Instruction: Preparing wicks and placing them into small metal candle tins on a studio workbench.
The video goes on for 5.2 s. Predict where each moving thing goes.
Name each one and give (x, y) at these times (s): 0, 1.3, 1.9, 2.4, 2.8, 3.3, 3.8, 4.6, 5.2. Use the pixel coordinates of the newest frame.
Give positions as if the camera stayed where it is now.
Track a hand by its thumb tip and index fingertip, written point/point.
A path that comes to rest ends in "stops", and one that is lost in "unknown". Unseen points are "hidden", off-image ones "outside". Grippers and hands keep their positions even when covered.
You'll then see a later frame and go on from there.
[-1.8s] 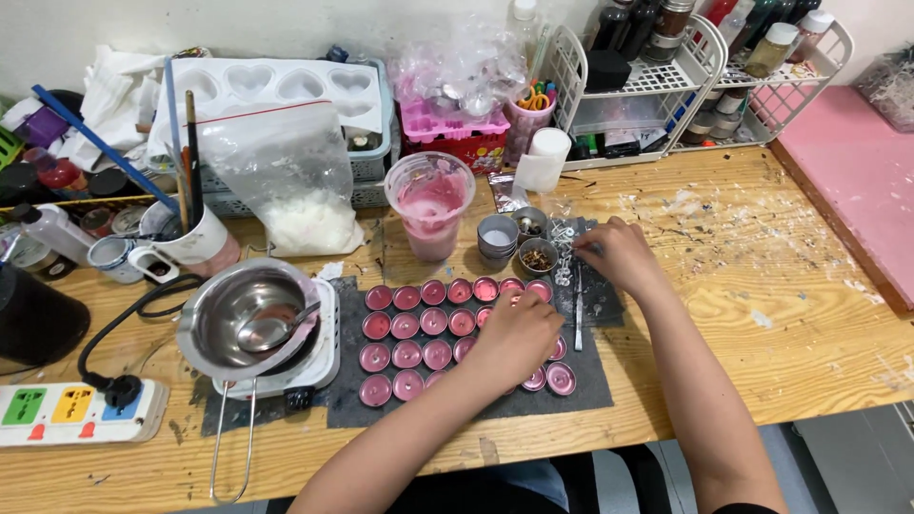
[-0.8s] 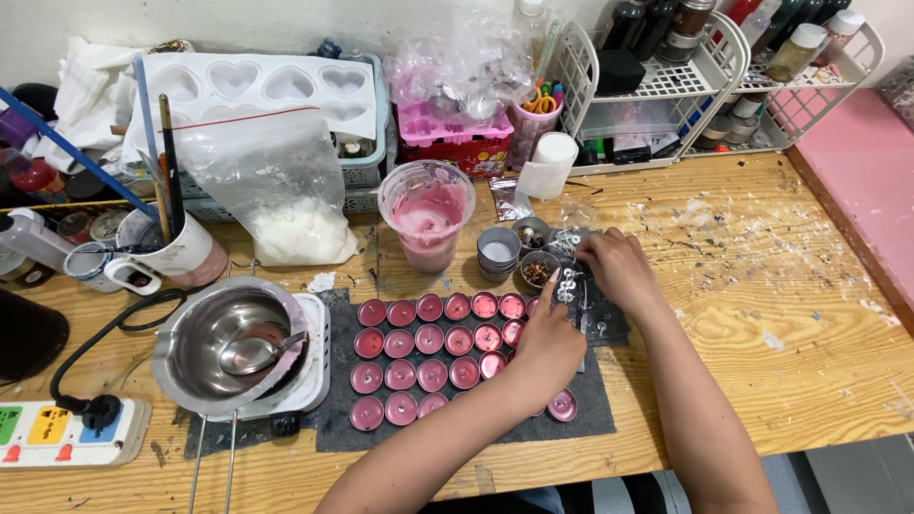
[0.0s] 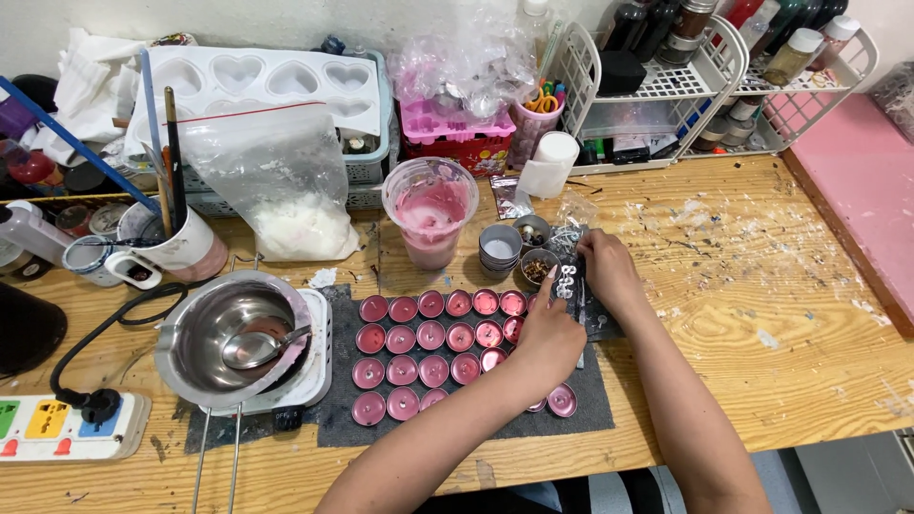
small metal wick tab: (580, 253) (536, 315) (530, 321) (527, 318) (539, 301) (536, 300) hidden hidden hidden
left hand: (565, 340)/(557, 345) (532, 325)/(531, 305) (530, 334)/(532, 313) (529, 335)/(528, 312) (510, 338)/(525, 309) (514, 331)/(526, 303) (513, 331)/(527, 301) (522, 330)/(540, 302) (587, 349)/(590, 329)
right hand: (581, 247)/(585, 245) (546, 316)/(548, 307) (545, 325)/(545, 310) (542, 323)/(543, 308) (552, 309)/(549, 299) (549, 311)/(546, 301) (548, 311)/(545, 303) (613, 286)/(609, 272) (601, 287)/(604, 277)

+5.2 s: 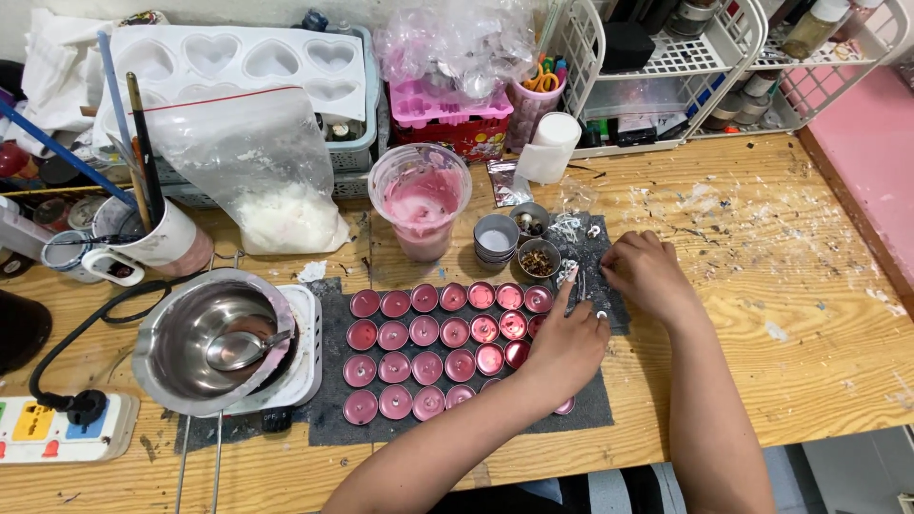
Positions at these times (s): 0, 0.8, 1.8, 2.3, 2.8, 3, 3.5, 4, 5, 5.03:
small metal wick tab: (601, 267) (558, 294) (508, 312) (485, 294) (485, 292) (484, 292) hidden hidden (508, 298) (508, 298)
left hand: (591, 343)/(594, 321) (544, 317)/(537, 273) (506, 327)/(507, 305) (475, 320)/(473, 285) (477, 315)/(474, 288) (477, 313)/(473, 292) (478, 315)/(475, 289) (478, 314)/(476, 291) (478, 302)/(480, 301) (478, 302)/(481, 301)
right hand: (606, 276)/(610, 265) (566, 297)/(568, 287) (521, 317)/(521, 303) (491, 300)/(492, 289) (490, 297)/(492, 287) (490, 297)/(490, 286) (487, 298)/(487, 287) (499, 303)/(491, 288) (602, 244)/(601, 231) (598, 243)/(598, 231)

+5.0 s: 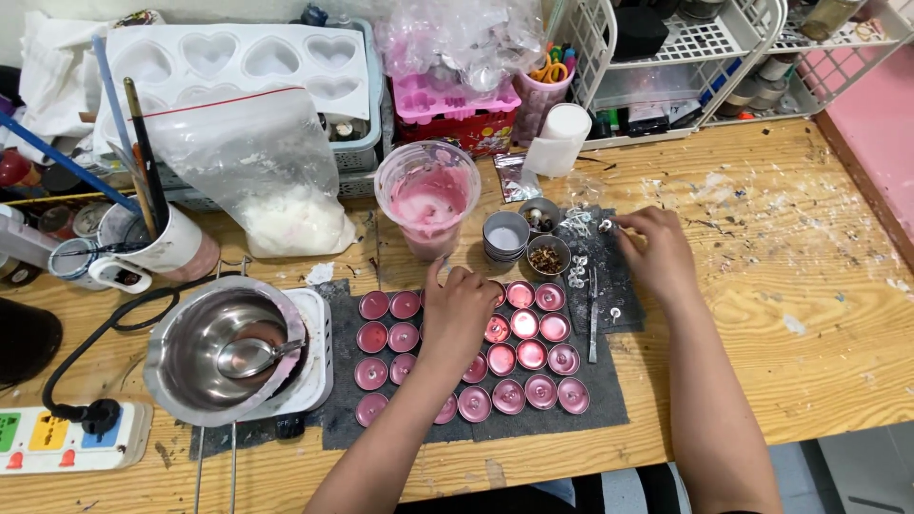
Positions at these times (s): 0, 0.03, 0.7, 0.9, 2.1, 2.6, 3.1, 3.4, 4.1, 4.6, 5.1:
small metal wick tab: (606, 224) (606, 224) (611, 225) (615, 231) (628, 207) (604, 258) (587, 270) (590, 264) (596, 263) (554, 275) (525, 301)
left hand: (491, 299)/(493, 298) (491, 300)/(494, 298) (491, 300)/(496, 283) (494, 300)/(497, 282) (631, 322)/(610, 322) (582, 295)/(581, 268) (590, 286)/(580, 261) (585, 282)/(583, 271) (563, 293)/(569, 260) (555, 322)/(545, 283) (527, 315)/(526, 294)
right hand: (616, 238)/(616, 225) (613, 237)/(612, 225) (614, 228)/(619, 224) (618, 233)/(622, 228) (634, 210)/(630, 203) (609, 261)/(607, 253) (602, 268)/(593, 264) (601, 267)/(596, 263) (600, 268)/(603, 252) (578, 277)/(576, 266) (537, 308)/(536, 298)

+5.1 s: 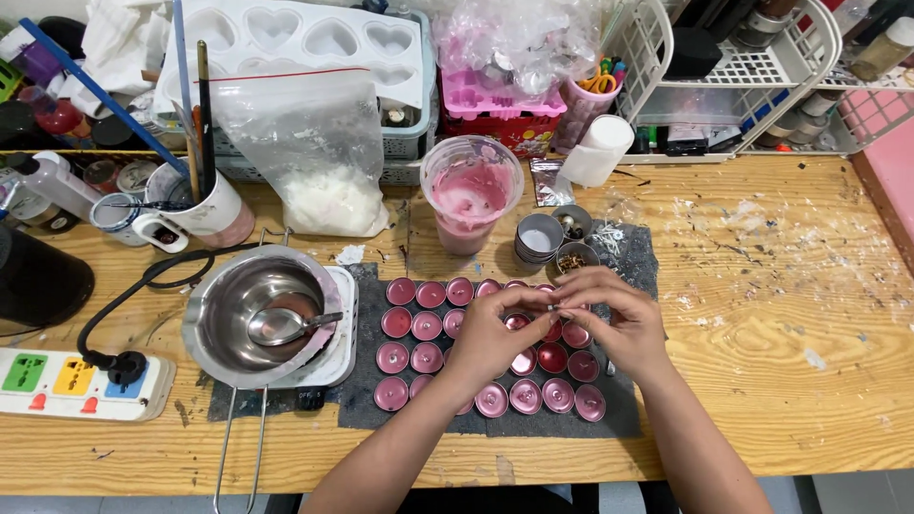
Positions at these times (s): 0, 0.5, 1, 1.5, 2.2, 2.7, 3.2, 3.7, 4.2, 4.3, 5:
left hand: (553, 321)/(553, 300) (546, 321)/(545, 301) (527, 327)/(536, 286) (529, 336)/(543, 286) (529, 339)/(542, 289) (530, 340)/(541, 283) (532, 343)/(559, 286) (534, 343)/(557, 283) (533, 340)/(545, 276) stops
right hand: (563, 315)/(564, 305) (559, 318)/(557, 306) (565, 306)/(584, 301) (551, 310)/(573, 303) (554, 305)/(565, 299) (562, 302)/(574, 288) (605, 269)/(630, 265) (579, 299)/(583, 286) (554, 311)/(548, 295) (553, 309)/(549, 294) (562, 309)/(555, 288)

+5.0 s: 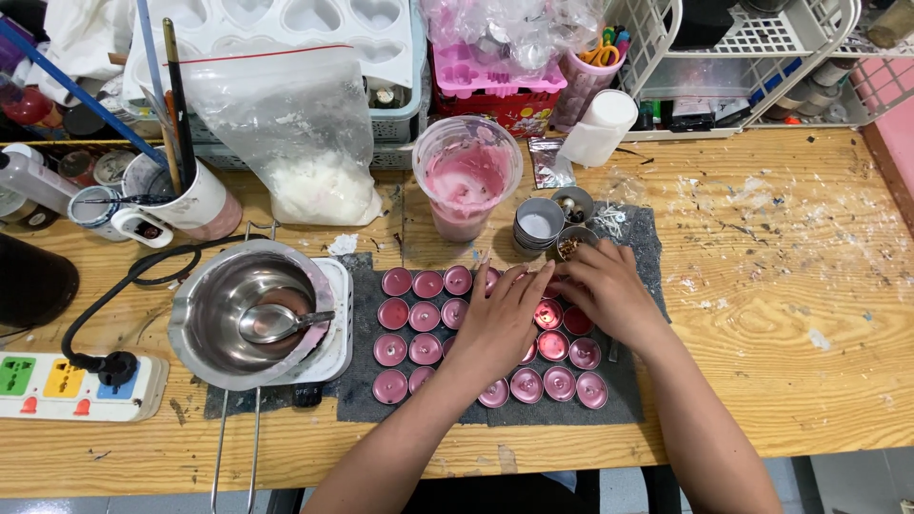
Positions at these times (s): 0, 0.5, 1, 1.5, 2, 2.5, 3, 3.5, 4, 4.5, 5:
small metal wick tab: hidden (641, 314) (638, 312) (646, 311) (650, 298) (575, 321) (553, 324) (555, 324) (553, 328) (550, 328) (548, 315)
left hand: (532, 324)/(546, 261) (526, 322)/(562, 273) (549, 344)/(576, 308) (628, 365)/(643, 335) (626, 360)/(626, 333) (575, 330)/(571, 307) (549, 338)/(550, 317) (550, 338)/(550, 317) (549, 339)/(550, 319) (549, 341)/(551, 321) (530, 330)/(537, 306)
right hand: (562, 292)/(556, 270) (662, 298)/(664, 286) (641, 319)/(640, 308) (651, 307)/(654, 302) (657, 296)/(654, 290) (587, 333)/(588, 318) (565, 335)/(567, 317) (568, 335)/(569, 317) (572, 342)/(568, 322) (563, 336)/(564, 321) (558, 327)/(562, 315)

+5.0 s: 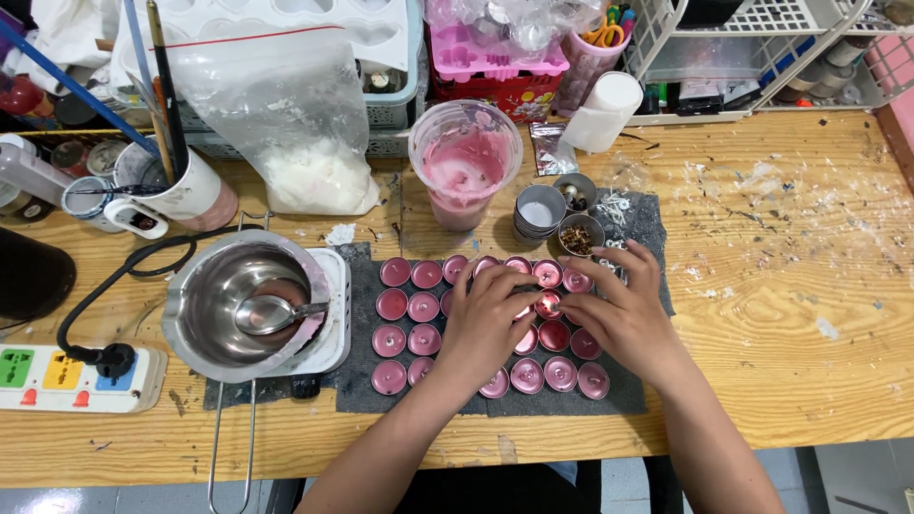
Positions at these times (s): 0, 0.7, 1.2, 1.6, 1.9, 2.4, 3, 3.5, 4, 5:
right hand: (563, 317)/(567, 305) (554, 313)/(558, 300) (555, 310)/(558, 297) (554, 309)/(556, 296) (554, 309)/(556, 294) (558, 309)/(553, 293) (555, 311)/(558, 295) (584, 290)/(584, 278) (641, 246)/(639, 241) (626, 274)/(628, 260)

